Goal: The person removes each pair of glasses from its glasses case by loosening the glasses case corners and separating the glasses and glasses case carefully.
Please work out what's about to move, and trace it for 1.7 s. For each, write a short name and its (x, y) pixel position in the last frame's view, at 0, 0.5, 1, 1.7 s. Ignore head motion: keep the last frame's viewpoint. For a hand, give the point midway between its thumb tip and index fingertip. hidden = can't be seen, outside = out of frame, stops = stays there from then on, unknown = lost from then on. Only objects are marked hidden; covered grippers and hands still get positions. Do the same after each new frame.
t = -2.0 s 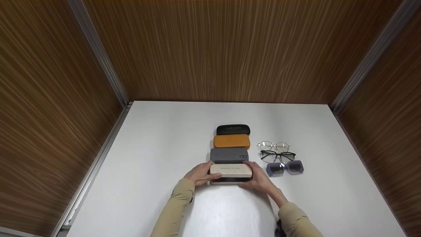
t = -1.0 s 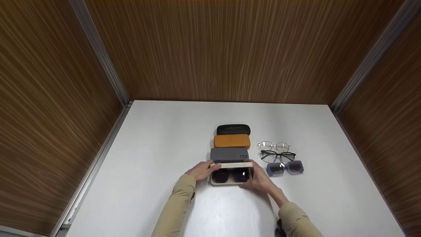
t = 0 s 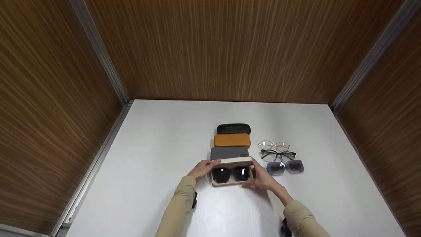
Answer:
right hand: (247, 168) (254, 170) (242, 173) (237, 172)

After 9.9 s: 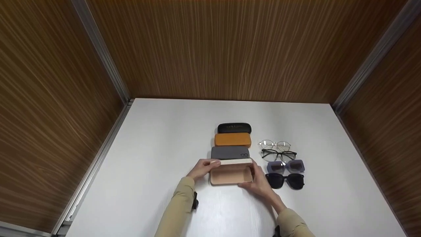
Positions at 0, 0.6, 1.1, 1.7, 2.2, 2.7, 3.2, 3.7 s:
left hand: (224, 161) (224, 164) (225, 166) (225, 168) stops

